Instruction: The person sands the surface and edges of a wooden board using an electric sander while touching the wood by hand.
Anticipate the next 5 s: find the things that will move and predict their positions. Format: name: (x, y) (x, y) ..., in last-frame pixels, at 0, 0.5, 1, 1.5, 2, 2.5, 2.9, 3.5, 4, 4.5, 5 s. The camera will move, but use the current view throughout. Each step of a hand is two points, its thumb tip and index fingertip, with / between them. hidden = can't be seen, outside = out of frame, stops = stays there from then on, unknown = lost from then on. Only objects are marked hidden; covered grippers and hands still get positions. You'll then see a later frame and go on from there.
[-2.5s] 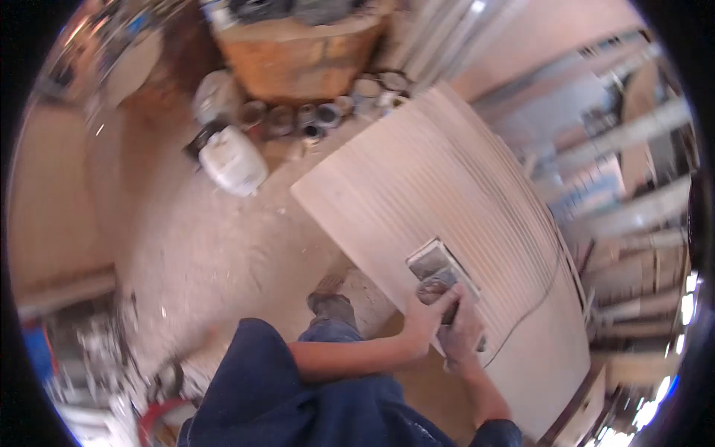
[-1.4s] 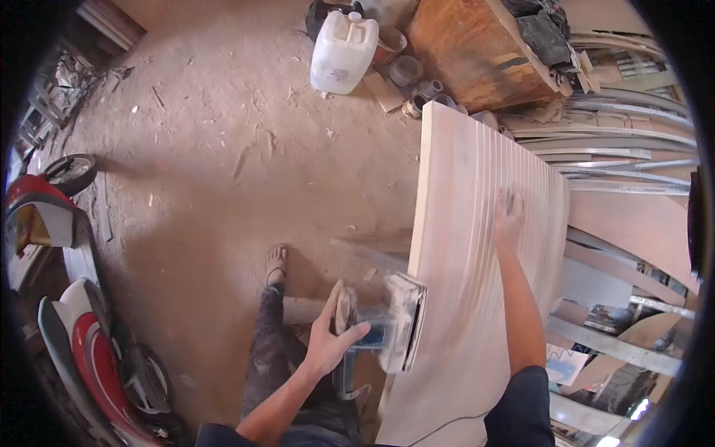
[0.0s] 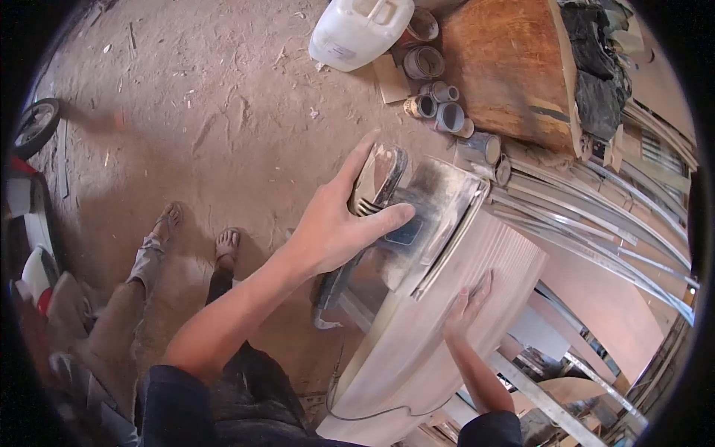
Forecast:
electric sander: (404, 226) (399, 224) (382, 252) (357, 304) (377, 248) (343, 331) (406, 205) (326, 361) (304, 406) (342, 339) (401, 205)
left hand: (406, 223)/(367, 143) (399, 212)/(361, 151) (382, 236)/(347, 174) (351, 304)/(318, 238) (373, 245)/(347, 177) (331, 345)/(308, 279) (412, 191)/(379, 127) (319, 367)/(299, 311) (298, 416)/(279, 373) (333, 349)/(307, 284) (406, 190)/(381, 138)
right hand: (464, 288)/(489, 272) (465, 289)/(489, 271) (465, 288)/(488, 272) (465, 288)/(489, 271) (466, 287)/(489, 271) (466, 287)/(488, 270) (466, 286)/(489, 271) (471, 288)/(489, 273) (414, 347)/(444, 325) (411, 343)/(446, 315) (409, 344)/(444, 313)

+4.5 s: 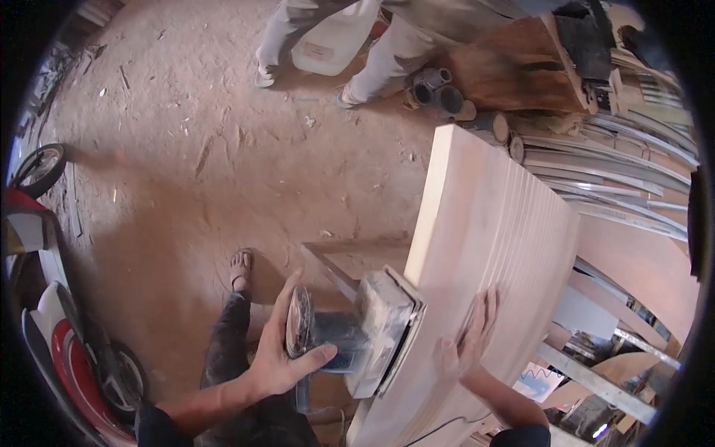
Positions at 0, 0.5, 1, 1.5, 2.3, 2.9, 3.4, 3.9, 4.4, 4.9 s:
electric sander: (346, 337) (387, 144) (340, 364) (323, 426) (379, 233) (343, 338) (323, 438) (336, 408) (404, 209) (354, 338)
left hand: (334, 351)/(296, 271) (383, 112)/(352, 83) (329, 369)/(297, 299) (314, 430)/(288, 381) (363, 233)/(323, 157) (333, 333)/(305, 264) (315, 439)/(292, 397) (328, 409)/(297, 354) (403, 170)/(353, 120) (347, 338)/(322, 264)
right hand: (444, 338)/(482, 296) (442, 340)/(480, 295) (446, 339)/(481, 298) (443, 338)/(479, 303) (440, 339)/(480, 292) (446, 344)/(481, 298) (455, 332)/(485, 303) (451, 337)/(487, 301) (451, 334)/(489, 292) (463, 343)/(488, 300)

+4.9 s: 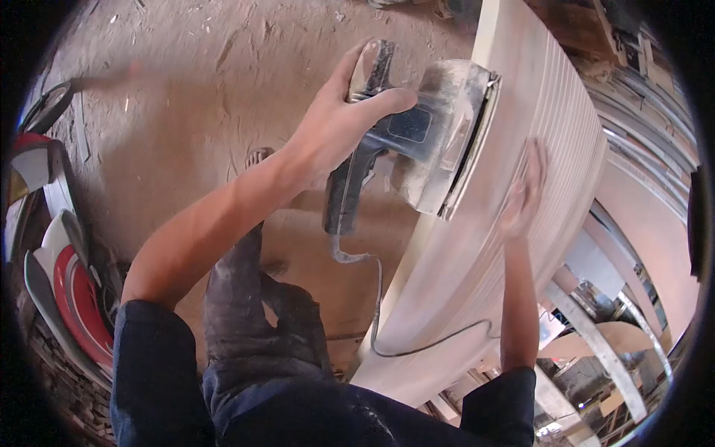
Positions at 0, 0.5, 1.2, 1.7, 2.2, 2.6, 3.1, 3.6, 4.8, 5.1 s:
electric sander: (411, 129) (350, 331) (345, 353) (359, 342) (346, 354) (367, 310) (333, 373) (327, 385) (434, 210) (471, 101)
left hand: (412, 99)/(376, 57) (340, 333)/(319, 274) (338, 355)/(310, 304) (349, 345)/(321, 287) (338, 360)/(312, 306) (361, 313)/(333, 239) (328, 373)/(307, 333) (323, 390)/(303, 355) (428, 212)/(379, 136) (476, 74)/(416, 33)
right hand: (517, 179)/(536, 143) (467, 325)/(486, 302) (441, 332)/(473, 310) (444, 329)/(476, 309) (443, 328)/(474, 308) (441, 328)/(473, 308) (445, 326)/(471, 310) (444, 330)/(473, 310) (463, 266)/(501, 238) unknown

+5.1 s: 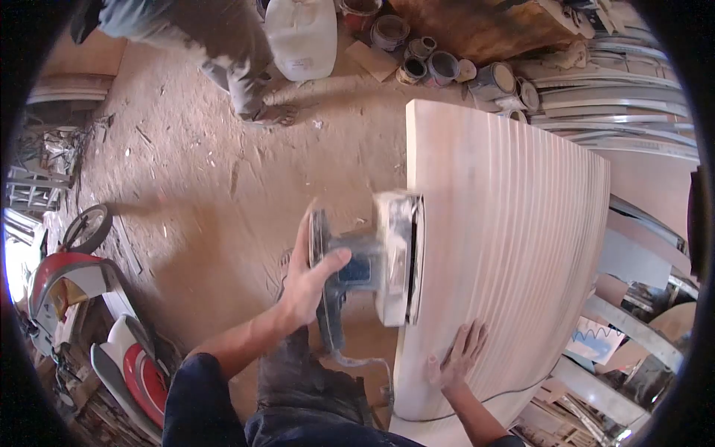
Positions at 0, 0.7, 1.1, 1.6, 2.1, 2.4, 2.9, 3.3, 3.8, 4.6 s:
electric sander: (363, 263) (360, 225) (360, 355) (357, 412) outside outside outside outside outside outside
left hand: (347, 252)/(317, 208) (339, 204)/(341, 205) (349, 361)/(337, 323) (347, 425)/(328, 388) outside outside (451, 334)/(446, 310) (373, 357)/(377, 331) (375, 437)/(380, 430) (329, 230)/(369, 229)

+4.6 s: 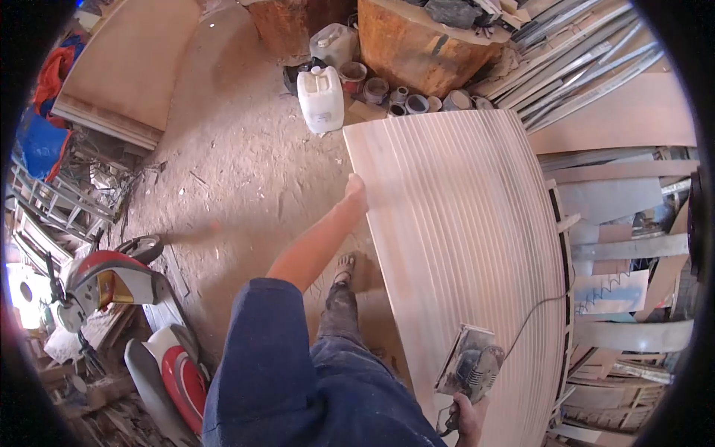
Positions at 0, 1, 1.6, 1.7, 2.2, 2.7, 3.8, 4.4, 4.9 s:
electric sander: (471, 367) (460, 388) (454, 437) (450, 435) (380, 412) (386, 412) (368, 350) (350, 288) (322, 189)
left hand: (356, 172)/(375, 175) (387, 304)/(395, 307) (427, 417)/(430, 423) (421, 423)/(425, 424) (376, 416)/(364, 403) (381, 419)/(375, 404) (362, 356)/(357, 338) (340, 288)/(339, 273) (308, 183)/(312, 180)
right hand: (459, 393)/(463, 392) (452, 419)/(453, 419) outside outside (367, 433)/(384, 425) (369, 430)/(378, 430) (350, 378)/(364, 374) (333, 318)/(346, 316) (302, 225)/(316, 222)

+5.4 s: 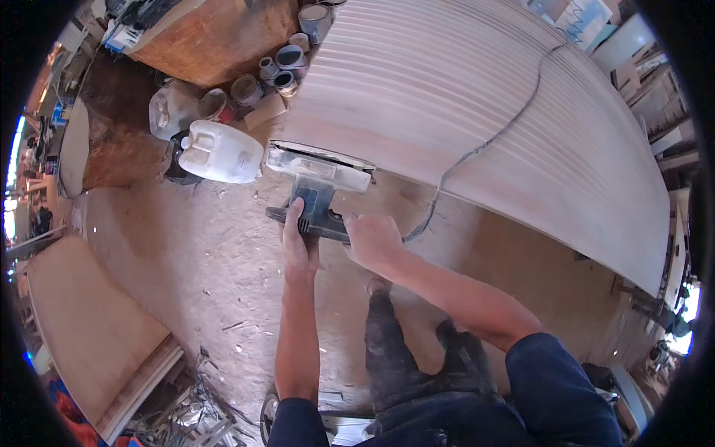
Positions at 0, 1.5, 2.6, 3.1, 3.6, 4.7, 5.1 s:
electric sander: (315, 192) (567, 275) (305, 190) (402, 213) (539, 258) (667, 282) (668, 226)
left hand: (299, 202)/(301, 192) (574, 284)/(554, 281) (291, 197)/(289, 190) (395, 228)/(375, 223) (545, 271)/(521, 268) (585, 385)/(586, 366) (367, 409)/(361, 406)
right hand: (346, 244)/(353, 225) (571, 302)/(576, 291) (337, 236)/(340, 217) (424, 263)/(428, 249) (540, 291)/(547, 280) (672, 297)/(669, 291) unknown

